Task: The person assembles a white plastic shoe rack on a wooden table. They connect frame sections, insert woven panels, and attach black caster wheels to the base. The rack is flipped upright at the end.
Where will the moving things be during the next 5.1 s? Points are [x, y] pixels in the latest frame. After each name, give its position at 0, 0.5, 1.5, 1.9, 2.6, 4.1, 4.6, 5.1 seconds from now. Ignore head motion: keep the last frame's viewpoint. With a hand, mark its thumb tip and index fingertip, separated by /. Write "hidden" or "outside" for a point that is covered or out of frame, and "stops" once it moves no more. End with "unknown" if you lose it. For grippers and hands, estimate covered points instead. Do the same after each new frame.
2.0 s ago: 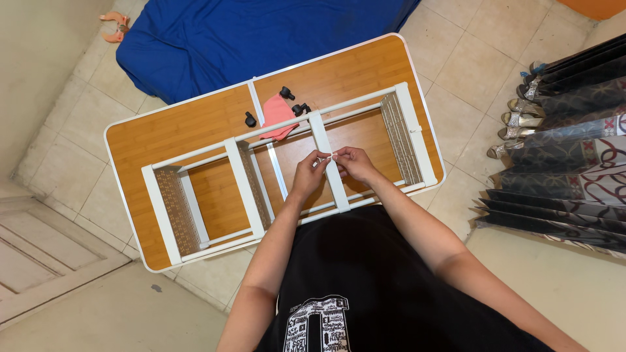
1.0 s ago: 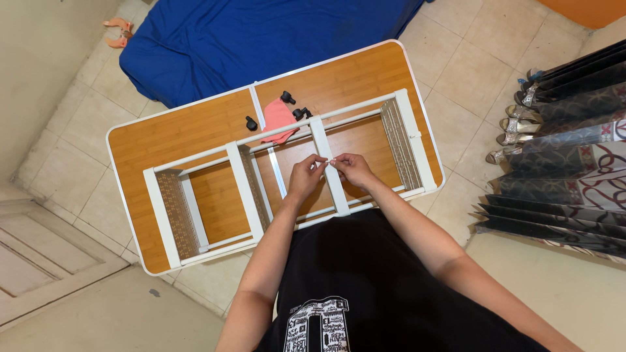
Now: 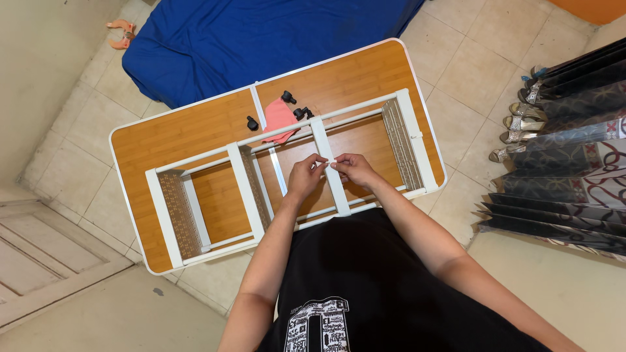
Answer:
small white plastic hook: [331, 162] [329, 164] [349, 152] stops
small white plastic hook: hidden hidden hidden hidden [283, 216] [273, 183] [278, 174] [278, 174]
left hand: [326, 166]/[324, 162] [326, 168]/[323, 166] [293, 176]/[304, 172] [289, 182]/[293, 175] [285, 220]/[281, 215] [264, 185]/[265, 181] [269, 179]/[270, 177] [269, 180]/[271, 175]
right hand: [333, 164]/[333, 166] [332, 164]/[331, 164] [346, 159]/[346, 154] [348, 167]/[356, 151] [290, 216]/[285, 210] [277, 185]/[280, 180] [283, 178]/[284, 171] [283, 176]/[282, 171]

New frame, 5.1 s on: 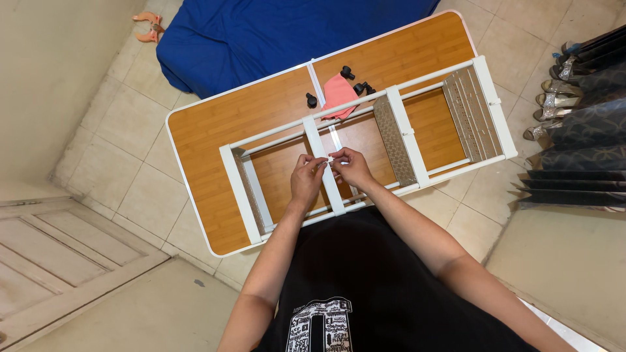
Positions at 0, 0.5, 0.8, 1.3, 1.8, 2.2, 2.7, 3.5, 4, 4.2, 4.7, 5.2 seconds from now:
small white plastic hook: [330, 159] [330, 159] [331, 161] [329, 162] [328, 163] [325, 165] [324, 168] [323, 168] [323, 167] [324, 172] stops
right hand: [332, 162]/[331, 158] [334, 164]/[333, 159] [334, 164]/[333, 159] [333, 165]/[331, 159] [331, 164]/[328, 160] [326, 175]/[326, 160] stops

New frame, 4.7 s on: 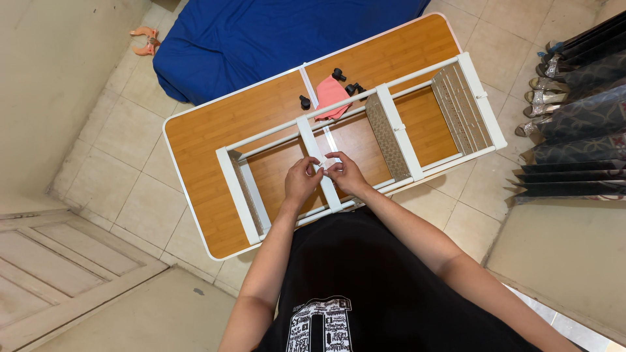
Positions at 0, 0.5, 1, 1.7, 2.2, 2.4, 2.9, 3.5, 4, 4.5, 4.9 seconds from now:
small white plastic hook: hidden hidden hidden hidden hidden hidden hidden hidden [289, 193] [278, 190] [274, 190]
left hand: [321, 170]/[317, 165] [320, 169]/[317, 166] [319, 167]/[316, 164] [316, 165]/[314, 162] [316, 167]/[314, 164] [316, 167]/[314, 164] [315, 166]/[313, 163] [308, 174]/[303, 167] [295, 193]/[281, 183] [281, 189]/[269, 180] [279, 189]/[269, 179]
right hand: [324, 173]/[326, 159] [323, 173]/[325, 159] [324, 173]/[328, 161] [324, 174]/[327, 164] [324, 174]/[326, 164] [325, 174]/[326, 162] [326, 173]/[326, 162] [320, 177]/[321, 166] [313, 181]/[315, 169] [326, 174]/[328, 162] [314, 179]/[312, 169]

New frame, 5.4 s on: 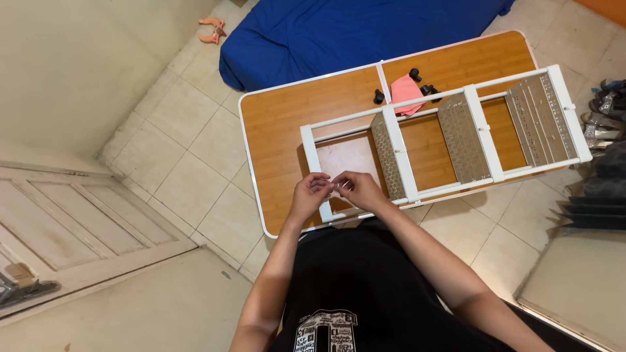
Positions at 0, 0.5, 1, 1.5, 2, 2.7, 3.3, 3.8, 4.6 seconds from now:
left hand: [332, 187]/[329, 179] [329, 183]/[326, 179] [326, 182]/[325, 176] stops
right hand: [335, 188]/[335, 183] [332, 179]/[331, 175] [329, 180]/[327, 176] stops

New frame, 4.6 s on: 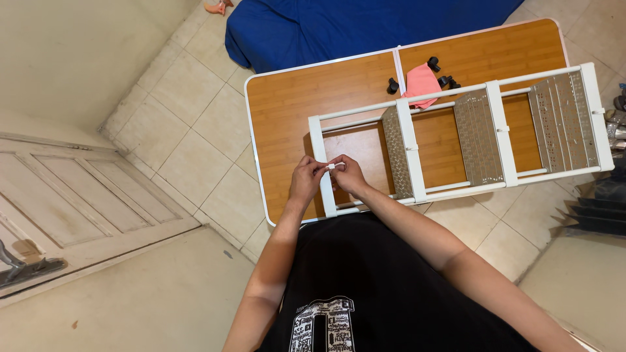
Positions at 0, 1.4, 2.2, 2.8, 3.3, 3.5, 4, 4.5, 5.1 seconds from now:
left hand: [327, 168]/[325, 166] [326, 165]/[325, 163] [325, 165]/[324, 163] [323, 165]/[322, 163] [323, 164]/[323, 162] [326, 165]/[323, 160] [332, 165]/[325, 153] [406, 146]/[411, 140] outside
right hand: [331, 170]/[331, 165] [332, 167]/[329, 159] [326, 174]/[336, 162] [327, 173]/[335, 162] [329, 171]/[334, 161] [334, 171]/[334, 161] [341, 186]/[336, 165] [387, 153]/[391, 155] [479, 77]/[477, 79]

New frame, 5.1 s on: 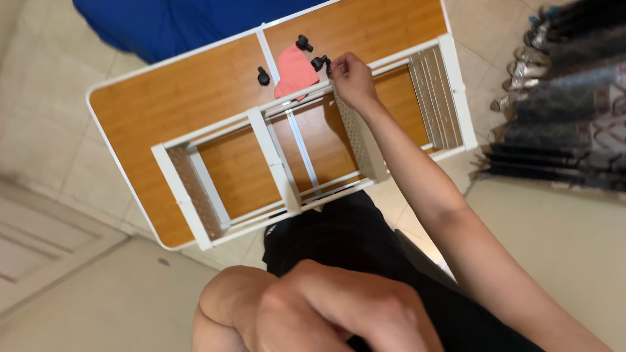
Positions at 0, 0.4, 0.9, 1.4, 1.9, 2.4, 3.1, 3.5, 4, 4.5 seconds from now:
pair of black caster wheels: [322, 64] [310, 74] [309, 78] [308, 82] [287, 96] [266, 150] [190, 218] [201, 218] [194, 218] [214, 205]
left hand: [400, 284]/[393, 294] [304, 128]/[306, 120] [285, 127]/[274, 111] [282, 129]/[274, 116] [276, 115]/[260, 98] [263, 152]/[263, 132] [188, 226]/[182, 206] [195, 225]/[193, 210] [187, 225]/[186, 211] [209, 211]/[211, 196]
right hand: [334, 65]/[335, 66] [317, 73]/[316, 68] [310, 96]/[310, 68] [310, 87]/[312, 76] [286, 106]/[279, 86] [270, 166]/[260, 134] [187, 238]/[181, 221] [205, 239]/[207, 204] [216, 239]/[227, 213] [233, 231]/[239, 209]

